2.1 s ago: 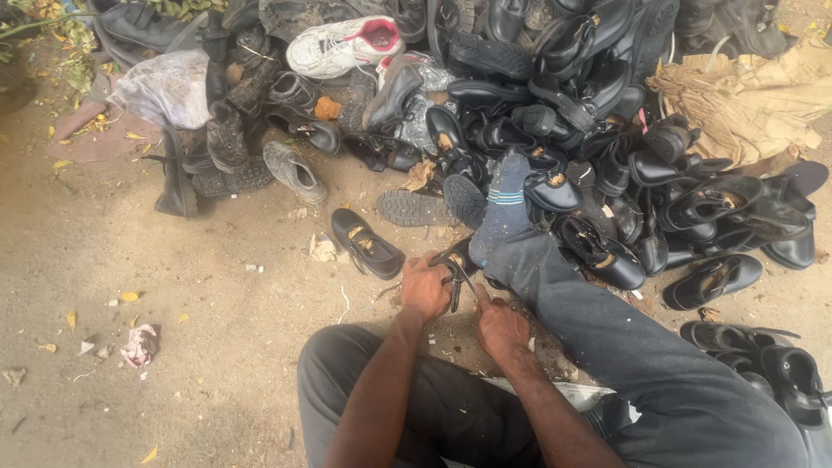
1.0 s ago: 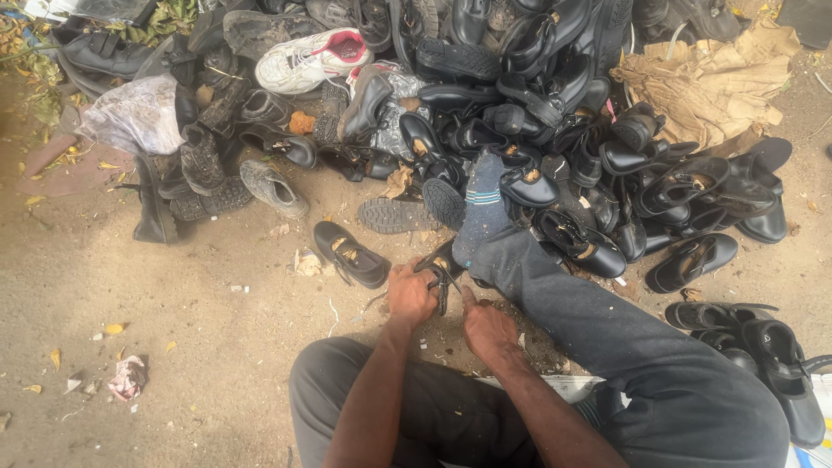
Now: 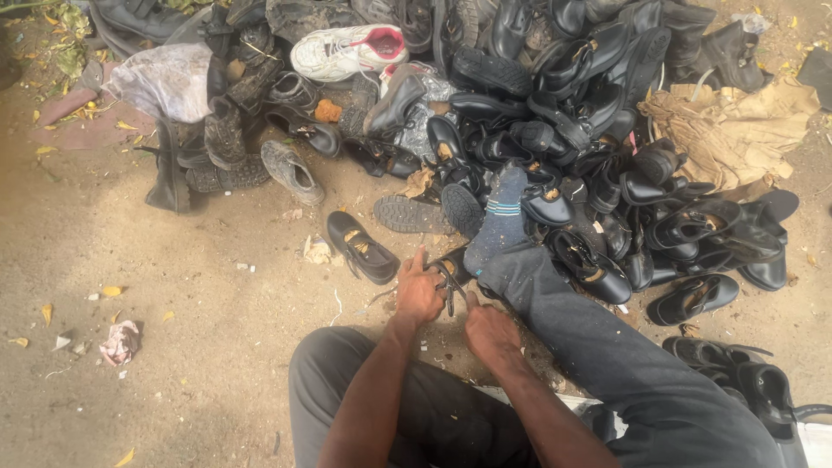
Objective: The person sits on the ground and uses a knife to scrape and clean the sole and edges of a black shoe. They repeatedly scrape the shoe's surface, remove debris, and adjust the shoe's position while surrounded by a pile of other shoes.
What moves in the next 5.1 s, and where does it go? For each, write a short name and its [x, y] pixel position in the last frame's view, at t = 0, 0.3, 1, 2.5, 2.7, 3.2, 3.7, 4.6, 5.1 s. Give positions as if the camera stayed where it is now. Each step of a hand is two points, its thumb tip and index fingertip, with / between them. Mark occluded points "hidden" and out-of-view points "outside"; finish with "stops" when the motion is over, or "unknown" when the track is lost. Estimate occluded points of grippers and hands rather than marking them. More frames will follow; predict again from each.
knife with yellow-banded handle: [462, 292] [467, 303] [458, 297] [438, 354] [464, 372] [481, 340] [484, 331] [470, 325] [461, 338]
black strap shoe: [449, 270] [451, 268] [452, 271] [466, 277] [459, 279] [449, 269] [447, 270] [454, 282] [456, 286]
left hand: [446, 293]/[444, 279] [443, 291]/[442, 276] [444, 290]/[443, 275] [466, 306]/[459, 288] [452, 314]/[448, 311] [467, 298]/[462, 295] [467, 300]/[462, 296] [458, 294]/[463, 292] [447, 286]/[453, 279]
right hand: [477, 311]/[476, 296] [483, 321]/[483, 304] [460, 310]/[459, 301] [438, 368]/[438, 353] [460, 390]/[459, 372] [478, 357]/[485, 338] [481, 346]/[487, 330] [470, 337]/[475, 323] [458, 348]/[466, 333]

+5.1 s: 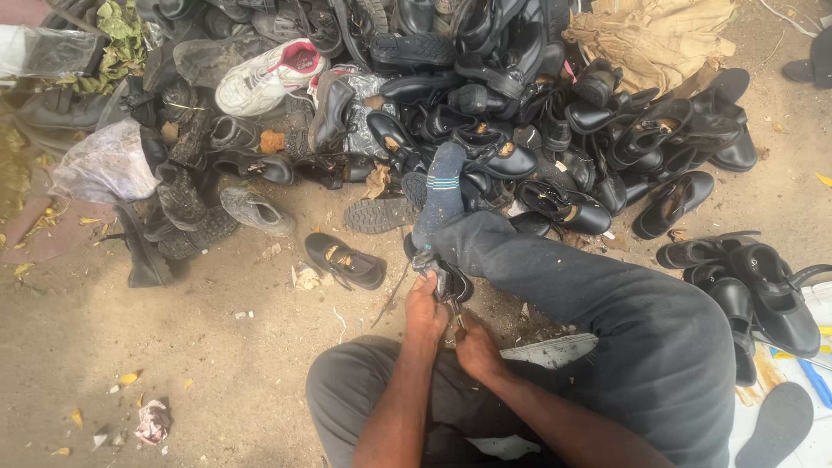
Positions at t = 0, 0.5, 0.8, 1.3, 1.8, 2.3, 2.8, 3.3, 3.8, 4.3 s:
knife with yellow-banded handle: [459, 319] [474, 331] [486, 311] [457, 312] [452, 291] [442, 298] [448, 315] [462, 334] [464, 306] [462, 322]
black strap shoe: [439, 272] [448, 276] [443, 295] [424, 285] [423, 286] [425, 289] [425, 286] [418, 276] stops
left hand: [431, 274]/[435, 266] [447, 297]/[447, 296] [450, 301]/[444, 298] [424, 271]/[420, 268] [425, 275]/[420, 271] [425, 272]/[423, 267] [419, 268]/[423, 266] [410, 260]/[417, 262] [442, 281]/[417, 281] [438, 278]/[420, 278]
right hand: [459, 329]/[463, 312] [476, 341]/[477, 326] [497, 326]/[494, 323] [461, 326]/[458, 312] [455, 301]/[457, 284] [448, 312]/[452, 306] [452, 330]/[454, 318] [464, 345]/[464, 328] [465, 313]/[462, 297] [470, 337]/[462, 320]

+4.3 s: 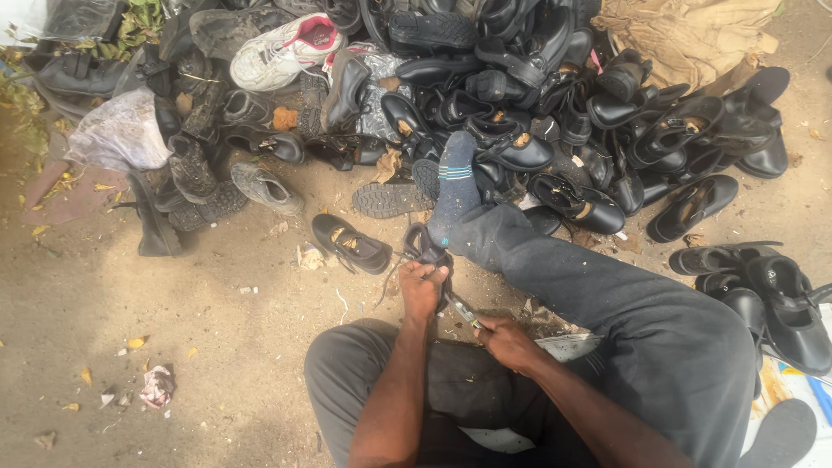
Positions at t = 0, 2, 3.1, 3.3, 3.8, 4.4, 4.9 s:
knife with yellow-banded handle: [467, 315] [775, 183] [457, 301] [466, 308] [481, 306] [461, 302] [477, 300]
black strap shoe: [429, 260] [430, 274] [429, 278] [427, 288] [424, 275] [424, 271] [419, 276]
left hand: [445, 268]/[427, 266] [435, 277]/[427, 277] [419, 287]/[421, 287] [427, 301]/[431, 301] [420, 270]/[406, 266] [424, 291]/[411, 281] [416, 294]/[412, 289]
right hand: [473, 329]/[467, 312] [670, 167]/[663, 165] [466, 307]/[461, 301] [480, 313]/[481, 315] [487, 313]/[482, 307] [471, 315]/[465, 299] [473, 318]/[480, 312]

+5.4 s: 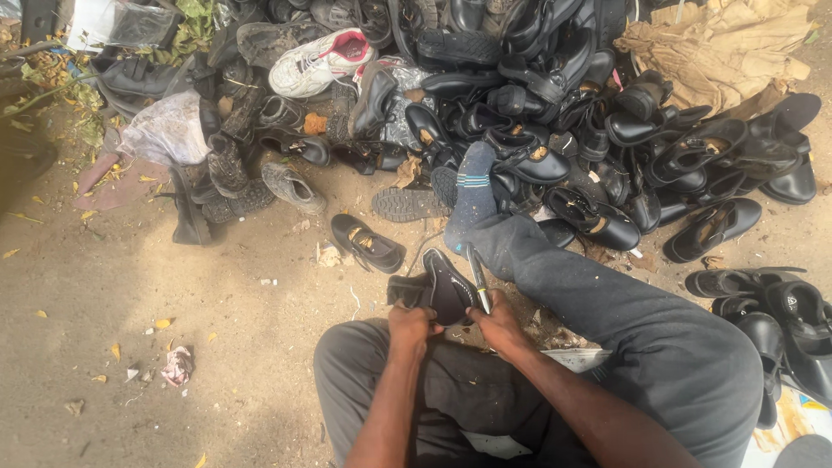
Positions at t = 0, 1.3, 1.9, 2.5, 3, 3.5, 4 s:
knife with yellow-banded handle: [481, 286] [641, 199] [532, 256] [519, 275] [488, 297] [455, 280] [455, 280]
black strap shoe: [438, 291] [456, 295] hidden hidden hidden hidden hidden
black strap shoe: [368, 243] [368, 243] [369, 240] [425, 268] [432, 261] stops
left hand: [432, 309]/[420, 294] [436, 274]/[422, 270] [393, 231]/[364, 239] [429, 289]/[421, 288] [438, 273]/[429, 268] stops
right hand: [470, 307]/[481, 295] [612, 239]/[627, 219] [527, 288]/[531, 268] [515, 302]/[522, 297] [499, 315]/[500, 304] [466, 302]/[468, 287] [464, 299]/[469, 297]

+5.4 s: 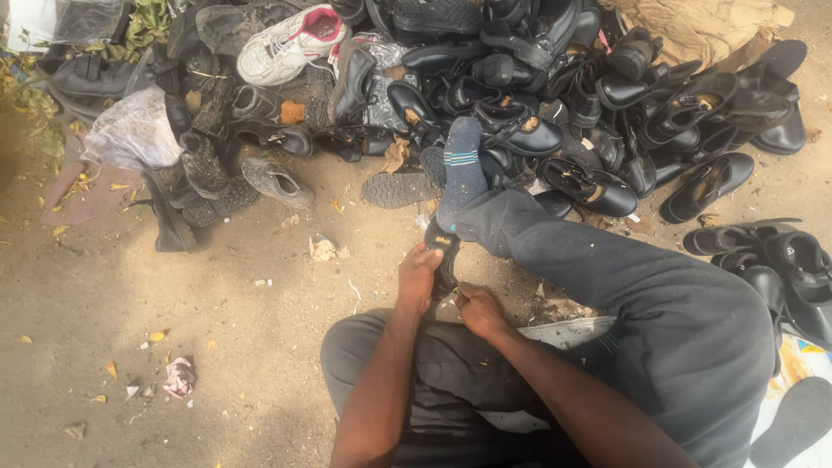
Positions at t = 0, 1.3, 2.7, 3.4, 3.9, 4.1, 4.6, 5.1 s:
knife with yellow-banded handle: [456, 291] [472, 308] [491, 307] [475, 276] [465, 283] [468, 284] [463, 285] [472, 303]
black strap shoe: [441, 257] [459, 265] [438, 270] [431, 265] [435, 261] [440, 261] stops
left hand: [440, 251]/[436, 244] [465, 271]/[468, 272] [465, 292]/[460, 290] [459, 256]/[455, 256] [447, 242]/[449, 243] [447, 243]/[452, 241] [430, 240]/[435, 236] [431, 281]/[430, 273]
right hand: [456, 295]/[457, 282] [476, 320]/[479, 317] [496, 317]/[495, 304] [477, 287]/[479, 277] [470, 292]/[467, 281] [471, 293]/[472, 284] [469, 300]/[471, 288] [478, 313]/[476, 298]

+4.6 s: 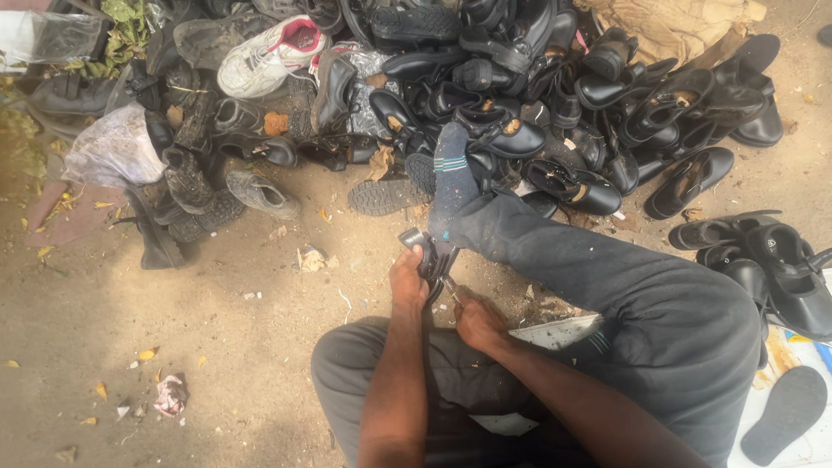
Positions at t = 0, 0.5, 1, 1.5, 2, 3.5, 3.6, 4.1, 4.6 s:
knife with yellow-banded handle: [452, 292] [462, 310] [471, 295] [466, 324] [472, 331] [820, 99] [573, 178] [446, 271] [447, 294]
black strap shoe: [430, 263] [430, 265] [442, 259] [441, 259] [445, 262] [436, 271] [436, 270] [423, 272] [418, 276]
left hand: [418, 248]/[422, 244] [421, 290]/[419, 281] [452, 278]/[450, 275] [447, 270]/[451, 270] [452, 271]/[455, 268] [448, 271]/[437, 274] [443, 272]/[432, 279] [434, 275]/[429, 285] [425, 275]/[418, 288]
right hand: [458, 307]/[460, 295] [467, 320]/[465, 304] [471, 306]/[472, 293] [463, 332]/[469, 317] [468, 346]/[473, 331] [755, 112]/[760, 125] [599, 218]/[582, 218] [452, 280]/[454, 274] [449, 298]/[451, 301]

